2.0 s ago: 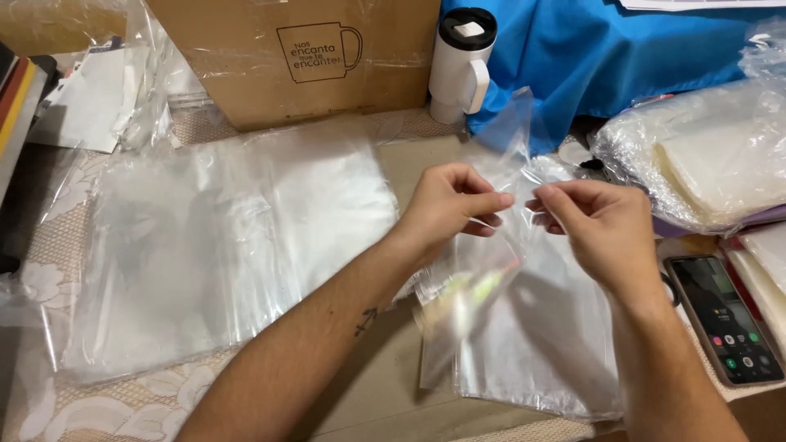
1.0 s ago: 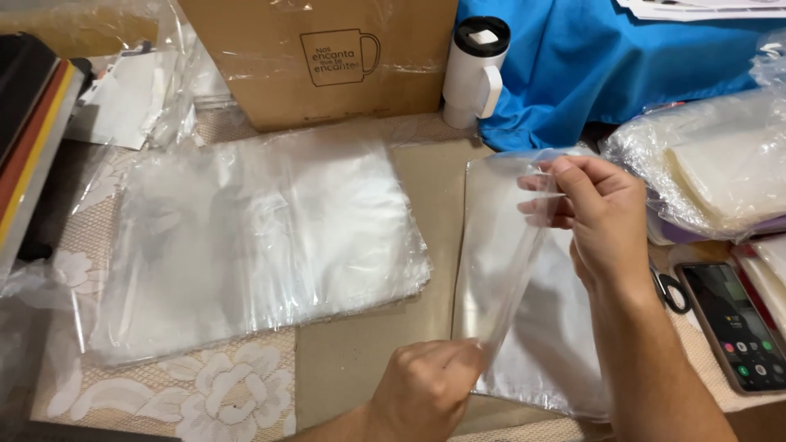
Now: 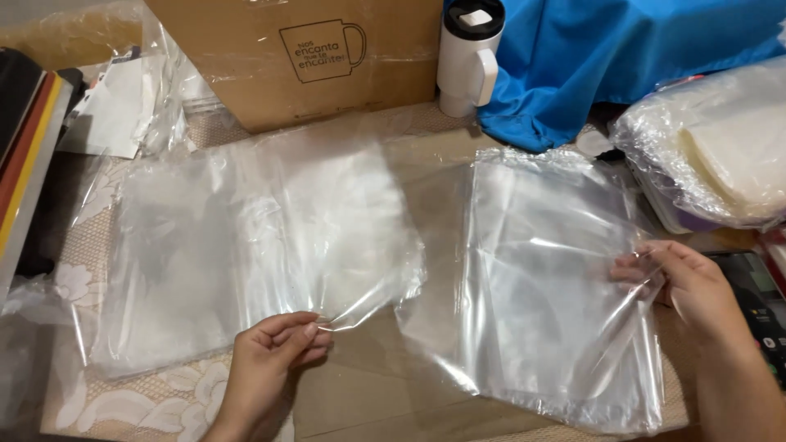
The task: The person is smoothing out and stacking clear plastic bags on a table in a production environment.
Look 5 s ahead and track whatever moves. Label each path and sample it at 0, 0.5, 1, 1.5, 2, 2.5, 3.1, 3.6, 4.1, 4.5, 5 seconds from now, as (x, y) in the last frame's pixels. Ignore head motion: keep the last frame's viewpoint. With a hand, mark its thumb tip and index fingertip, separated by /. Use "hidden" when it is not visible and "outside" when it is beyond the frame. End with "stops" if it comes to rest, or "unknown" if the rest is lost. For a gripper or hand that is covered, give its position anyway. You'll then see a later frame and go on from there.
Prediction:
stack of folded plastic bags on cardboard: (559, 290) (559, 290) (559, 290) (555, 290) (582, 285) (574, 275) (546, 273) (525, 276) stops
clear plastic bag: (479, 282) (463, 287) (461, 274) (445, 276) (436, 234) (327, 222) (269, 249) (251, 257) (252, 248) (257, 248) (248, 246)
left hand: (316, 328)/(318, 317) (397, 325)/(382, 319) (347, 322)/(351, 317) (359, 271)/(363, 226) (359, 189)/(376, 128) (145, 210)/(136, 158) (149, 255)/(126, 195) (141, 256)/(107, 198) (142, 276)/(127, 234) (139, 264)/(136, 240) (521, 399)/(528, 336)
right hand: (650, 248)/(637, 252) (408, 388)/(420, 274) (638, 338)/(646, 313) (464, 325)/(454, 313) (487, 273)/(502, 278) (508, 268)/(524, 276) (460, 283)/(483, 289) (368, 246)/(370, 211) (339, 198)/(359, 165) (335, 204)/(351, 162) (531, 242)/(552, 188)

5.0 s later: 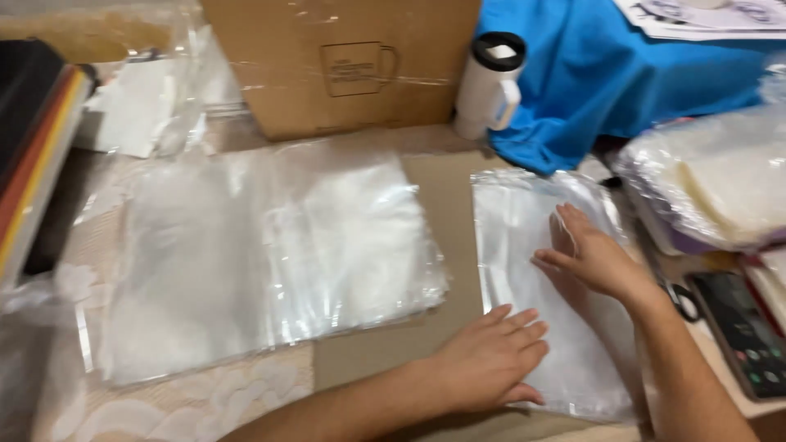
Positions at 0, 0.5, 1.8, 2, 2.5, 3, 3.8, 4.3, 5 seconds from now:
stack of folded plastic bags on cardboard: (555, 292) (555, 292) (580, 288) (587, 292) (580, 285) (596, 284) (616, 285) (581, 226) (518, 244)
clear plastic bag: (555, 292) (560, 297) (444, 268) (433, 273) (440, 283) (462, 278) (475, 281) (360, 191) (288, 257)
left hand: (541, 403)/(543, 344) (559, 350)/(553, 354) (393, 187)/(374, 176) (404, 155)/(389, 138) (406, 176)/(407, 171) (392, 234)/(368, 169) (395, 251)/(408, 214) (196, 167)/(177, 86) (167, 250)/(153, 186)
right hand: (540, 257)/(557, 208) (571, 246)/(586, 211) (471, 306)/(483, 306) (472, 310)/(486, 307) (473, 301)/(485, 301) (507, 283)/(515, 294) (611, 265)/(570, 277) (602, 229)/(607, 225) (478, 247)/(469, 232)

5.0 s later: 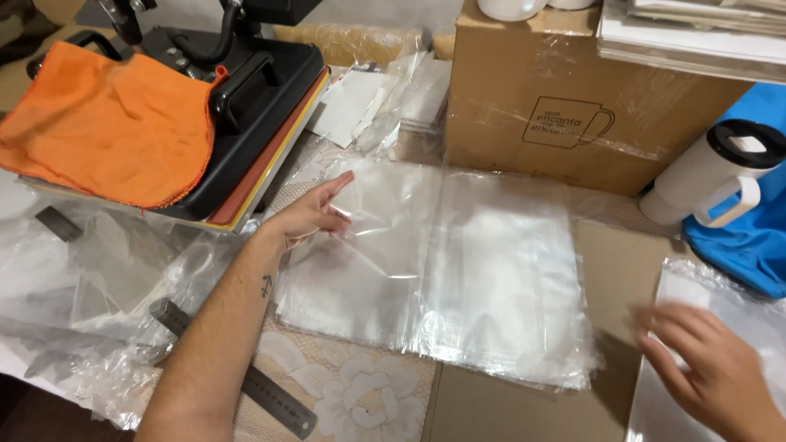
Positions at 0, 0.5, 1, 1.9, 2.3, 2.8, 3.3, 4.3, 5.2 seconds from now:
stack of folded plastic bags on cardboard: (718, 362) (718, 362) (718, 362) (718, 362) (718, 362) (718, 362) (756, 440) outside (740, 392)
clear plastic bag: (430, 270) (426, 265) (426, 265) (416, 262) (416, 262) (416, 262) (416, 262) hidden hidden
clear plastic bag: hidden hidden hidden outside outside (740, 416) (586, 342) (578, 275) (431, 266)
left hand: (344, 229)/(351, 175) (337, 234)/(345, 199) (336, 236)/(335, 207) outside outside/(742, 432) (687, 392)/(653, 318) (508, 262)/(504, 270) (453, 205)/(466, 145) (325, 246)/(332, 193)
right hand: (645, 343)/(635, 321) (506, 317)/(516, 268) (539, 329)/(532, 261) (761, 405)/outside (783, 441)/outside outside/(761, 378) (628, 344)/(632, 361) (773, 366)/(752, 394) (642, 350)/(654, 374)

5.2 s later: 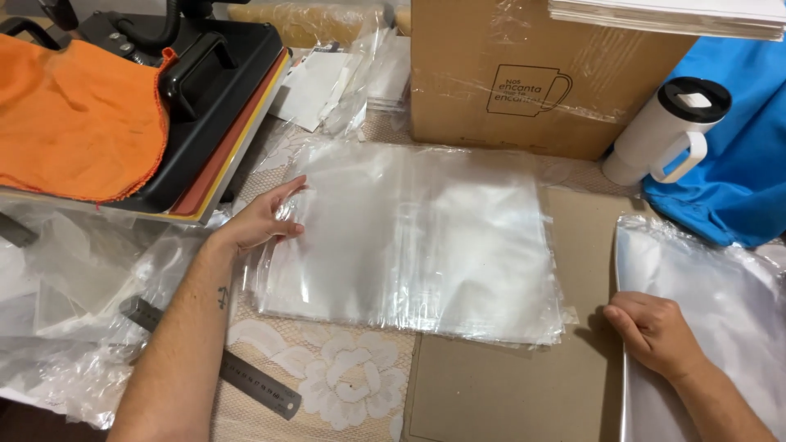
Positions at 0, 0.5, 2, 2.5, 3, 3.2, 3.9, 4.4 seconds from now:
stack of folded plastic bags on cardboard: (700, 338) (690, 344) (716, 386) (716, 386) (714, 380) (733, 383) (724, 352) (717, 354)
clear plastic bag: hidden hidden (716, 375) (601, 320) (562, 316) (578, 287) (411, 238) (407, 240)
left hand: (301, 231)/(305, 177) (293, 237)/(285, 181) (666, 338)/(646, 302) (548, 282)/(547, 279) (509, 252)/(500, 249) (495, 225)/(491, 214) (313, 194)/(313, 196) (310, 215)/(288, 195)
right hand: (611, 308)/(624, 329) (596, 301)/(585, 294) (636, 314)/(636, 268) (605, 189)/(604, 188) (574, 308)/(590, 325) (635, 299)/(644, 322) (660, 300)/(667, 333) (625, 303)/(620, 312)

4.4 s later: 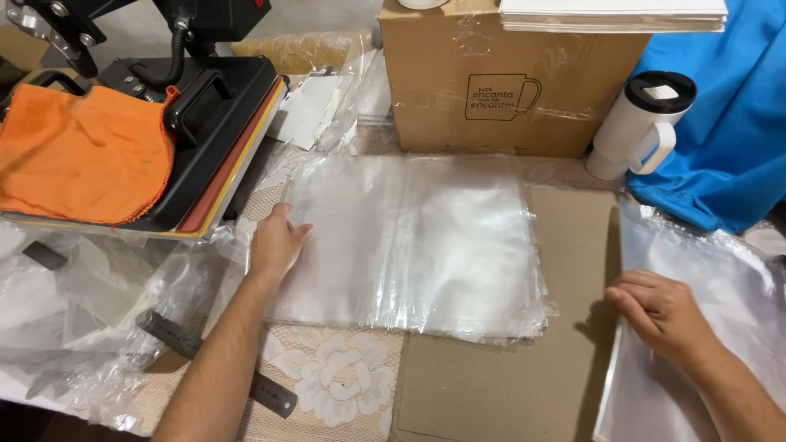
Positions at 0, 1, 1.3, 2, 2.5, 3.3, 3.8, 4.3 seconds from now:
stack of folded plastic bags on cardboard: (700, 338) (694, 362) (694, 362) (694, 362) (693, 352) (733, 346) (692, 337) (653, 327)
clear plastic bag: hidden (688, 365) (686, 352) (588, 318) (546, 294) (469, 213) (402, 243) (387, 244)
left hand: (309, 226)/(289, 208) outside/(677, 359) (668, 345)/(610, 278) (555, 229)/(552, 232) (502, 219)/(493, 221) (345, 127)/(352, 105) (311, 199)/(312, 188) (303, 204)/(292, 179)
right hand: (612, 294)/(611, 303) (704, 310)/(742, 286) (725, 356)/(677, 271) (619, 317)/(602, 302) (583, 286)/(586, 296) (681, 279)/(670, 311) (596, 292)/(601, 308) (473, 298)/(483, 253)

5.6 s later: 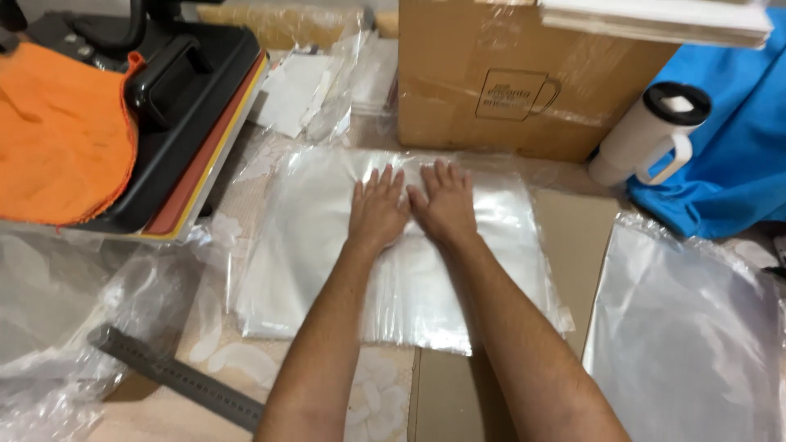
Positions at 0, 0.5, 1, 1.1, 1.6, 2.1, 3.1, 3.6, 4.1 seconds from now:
clear plastic bag: hidden hidden hidden hidden hidden (693, 382) (689, 371) (677, 361) (609, 324)
left hand: (407, 198)/(402, 173) (315, 187)/(290, 175) (438, 160)/(427, 159) (440, 160)/(429, 160) (444, 167)/(445, 155) (630, 396)/(636, 342) (671, 360)/(617, 298) (620, 320)/(625, 317) (530, 221)/(539, 206)
right hand: (408, 190)/(422, 170) (490, 186)/(518, 174) (386, 385)/(386, 317) (389, 365)/(381, 309) (388, 358)/(389, 294) (699, 315)/(751, 269) (628, 297)/(654, 273) (668, 276)/(666, 274) (785, 258)/(759, 270)

